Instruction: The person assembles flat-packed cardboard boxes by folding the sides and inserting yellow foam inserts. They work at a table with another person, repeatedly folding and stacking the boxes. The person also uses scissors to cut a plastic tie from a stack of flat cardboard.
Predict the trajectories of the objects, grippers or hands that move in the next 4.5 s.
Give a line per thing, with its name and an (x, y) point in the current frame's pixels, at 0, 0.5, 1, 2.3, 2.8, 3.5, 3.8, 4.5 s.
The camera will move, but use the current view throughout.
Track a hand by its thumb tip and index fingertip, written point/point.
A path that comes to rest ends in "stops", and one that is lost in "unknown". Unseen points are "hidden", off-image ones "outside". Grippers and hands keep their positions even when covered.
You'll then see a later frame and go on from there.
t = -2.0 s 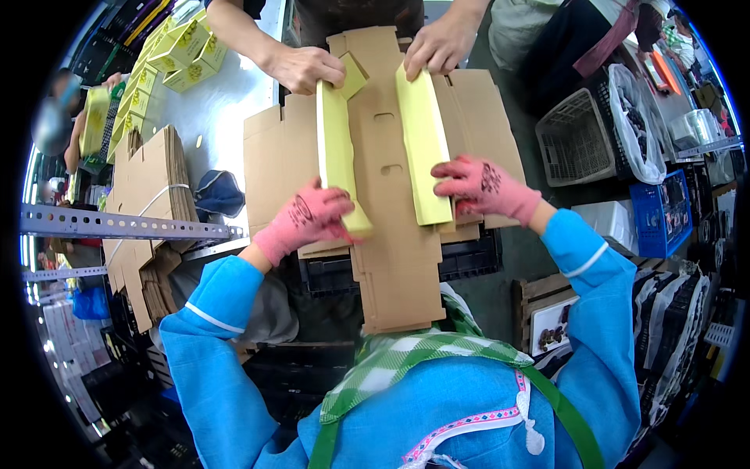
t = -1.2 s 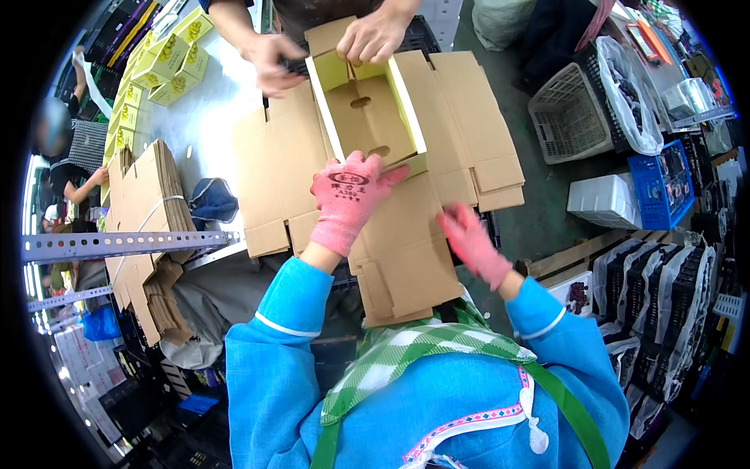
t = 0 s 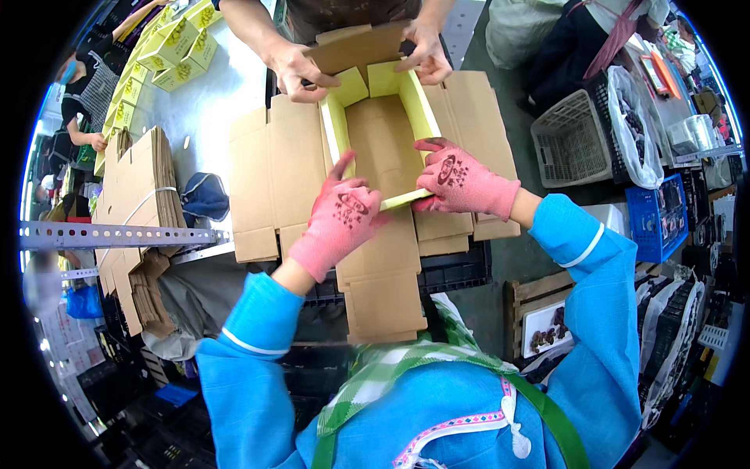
yellow cardboard box: (380, 138) (381, 144) (381, 146) (373, 146) (138, 44) stops
yellow cardboard box: hidden hidden hidden (326, 198) (326, 198) (326, 198) (326, 198) (369, 163)
left hand: (380, 220)/(373, 201) (407, 241)/(417, 198) (400, 237)/(422, 199) (351, 218)/(344, 195) (262, 199)/(272, 175) (244, 217)/(227, 221) (238, 219)/(231, 222) (314, 214)/(286, 192)
right hand: (426, 206)/(434, 188) (421, 234)/(432, 179) (423, 226)/(432, 160) (422, 234)/(377, 223) (517, 121)/(509, 106) (503, 169)/(514, 168) (502, 172)/(509, 172) (438, 187)/(438, 172)

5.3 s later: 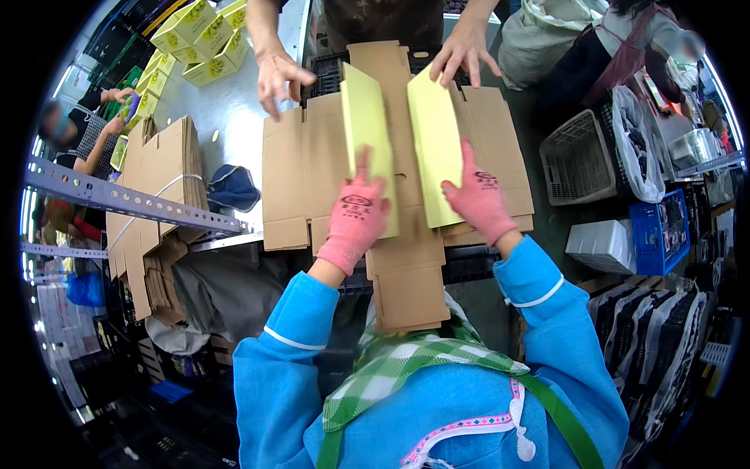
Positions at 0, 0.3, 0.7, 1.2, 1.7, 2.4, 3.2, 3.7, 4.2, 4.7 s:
yellow cardboard box: (401, 170) (392, 175) (392, 180) (391, 146) (391, 150) (393, 155) (395, 184) (395, 154) (401, 153) (403, 146)
left hand: (381, 208)/(376, 175) (342, 266)/(363, 227) (343, 237)/(347, 210) (403, 208)/(399, 184) (412, 210)/(391, 201) (401, 221)/(386, 203) (373, 250)/(379, 236) (380, 226)/(384, 204) (396, 220)/(393, 193) (396, 204)/(355, 172)
right hand: (447, 187)/(460, 151) (450, 218)/(445, 179) (480, 254)/(458, 222) (409, 192)/(412, 174) (446, 249)/(446, 240) (453, 221)/(447, 211) (457, 248)/(440, 240) (458, 210)/(454, 204) (458, 222)/(466, 210) (441, 215)/(433, 174)

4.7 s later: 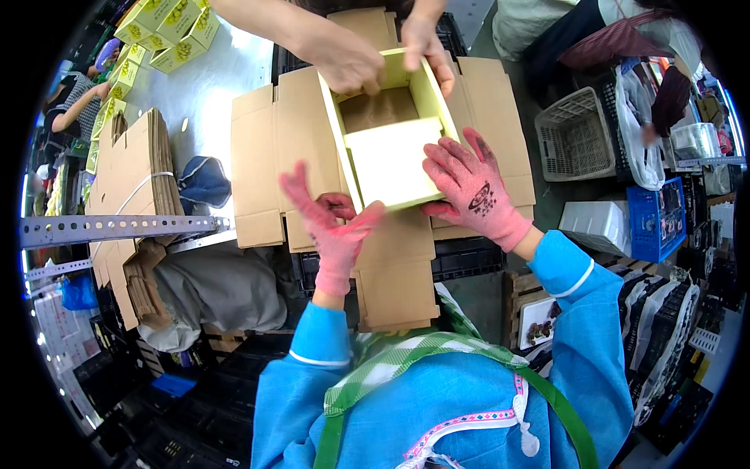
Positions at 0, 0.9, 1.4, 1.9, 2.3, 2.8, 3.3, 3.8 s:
yellow cardboard box: (389, 129) (380, 141) (378, 138) (378, 145) (375, 136) (390, 143) (376, 135) (375, 137)
left hand: (380, 201)/(331, 165) (404, 236)/(421, 197) (405, 241)/(429, 205) (404, 243)/(435, 198) (366, 229)/(335, 191) (351, 203)/(359, 185) (308, 198)/(324, 164) (317, 173)/(314, 153)
right hand: (434, 209)/(424, 165) (431, 219)/(437, 154) (425, 218)/(435, 146) (431, 218)/(433, 144) (424, 222)/(390, 183) (422, 237)/(379, 224) (396, 235)/(383, 192) (430, 147)/(432, 120)

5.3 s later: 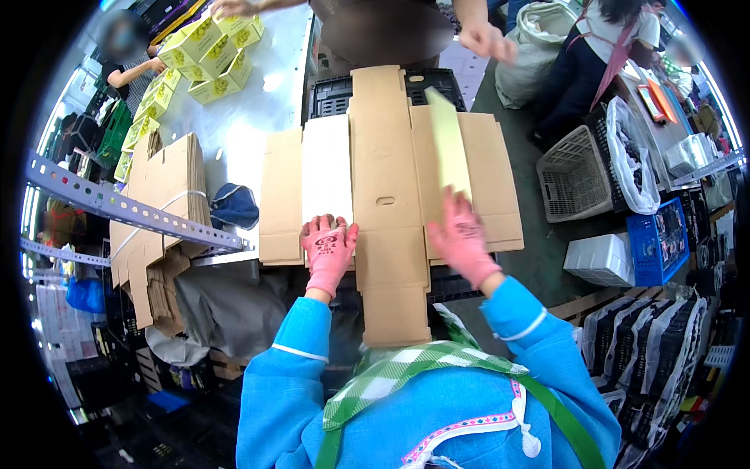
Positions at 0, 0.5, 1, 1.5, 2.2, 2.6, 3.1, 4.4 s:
yellow cardboard box: (386, 191) (388, 193) (389, 189) (386, 188) (382, 169) (388, 173) (392, 168) (392, 179)
left hand: (355, 234)/(338, 214) (338, 224)/(301, 214) (387, 240)/(380, 218) (358, 245)/(352, 224) (395, 223)/(369, 220) (400, 230)/(373, 226) (376, 237)/(378, 206) (424, 248)/(429, 218)
right hand: (435, 225)/(450, 192) (452, 215)/(474, 208) (417, 205)/(432, 176) (437, 239)/(440, 215) (452, 246)/(456, 239) (435, 263)/(439, 257) (434, 217)/(452, 193) (431, 244)/(438, 195)

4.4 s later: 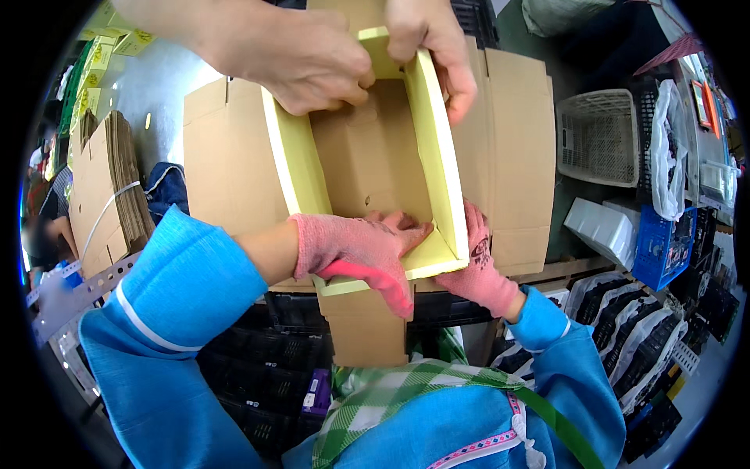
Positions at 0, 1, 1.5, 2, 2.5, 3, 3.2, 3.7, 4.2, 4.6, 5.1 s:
yellow cardboard box: hidden hidden (345, 209) (345, 209) (345, 209) (345, 209) (345, 209) (345, 209) (356, 195) (354, 237) (344, 244)
left hand: (406, 317)/(424, 228) (414, 344)/(398, 290) (285, 244)/(319, 198) (286, 232)/(302, 186) (299, 185)/(316, 152) (223, 250)/(219, 223) (216, 264)/(209, 241) (213, 261)/(191, 251) (212, 230)/(203, 228) (207, 254)/(179, 254) (208, 269)/(174, 246)
right hand: (421, 260)/(442, 194) (484, 304)/(485, 192) (381, 313)/(351, 249) (373, 272)/(354, 245) (439, 162)/(438, 128) (532, 200)/(520, 177) (525, 218)/(514, 197) (550, 208)/(573, 203) (533, 213)/(540, 213) (530, 224)/(551, 214) (509, 229)/(516, 218)

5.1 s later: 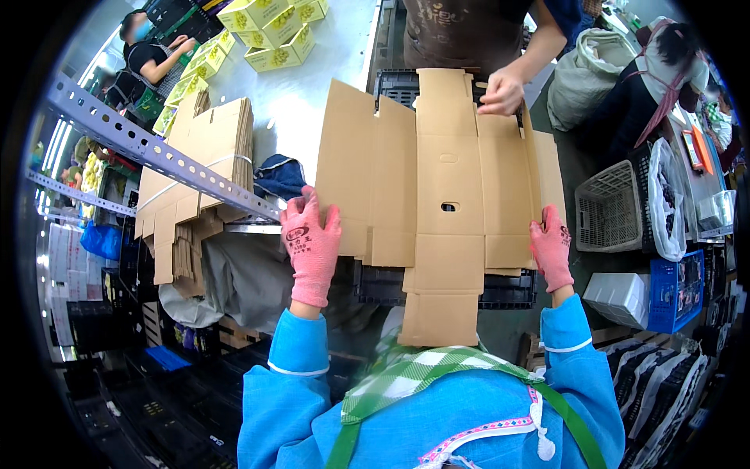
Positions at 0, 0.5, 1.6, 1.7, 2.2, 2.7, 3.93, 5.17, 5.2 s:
yellow cardboard box: (448, 193) (444, 198) (457, 203) (459, 197) (457, 179) (458, 178) (473, 190) (459, 182) (458, 183)
left hand: (331, 212)/(312, 185) (406, 236)/(402, 225) (403, 277)/(420, 245) (393, 270)/(408, 241) (445, 228)/(459, 203) (450, 235)/(431, 221) (427, 219)/(437, 206) (470, 267)/(478, 240) (472, 266)/(481, 238)
right hand: (533, 224)/(537, 218) (491, 227)/(500, 222) (487, 275)/(485, 233) (508, 279)/(501, 242) (455, 233)/(463, 206) (468, 225)/(468, 206) (493, 233)/(505, 216) (483, 262)/(495, 211) (481, 264)/(492, 213)

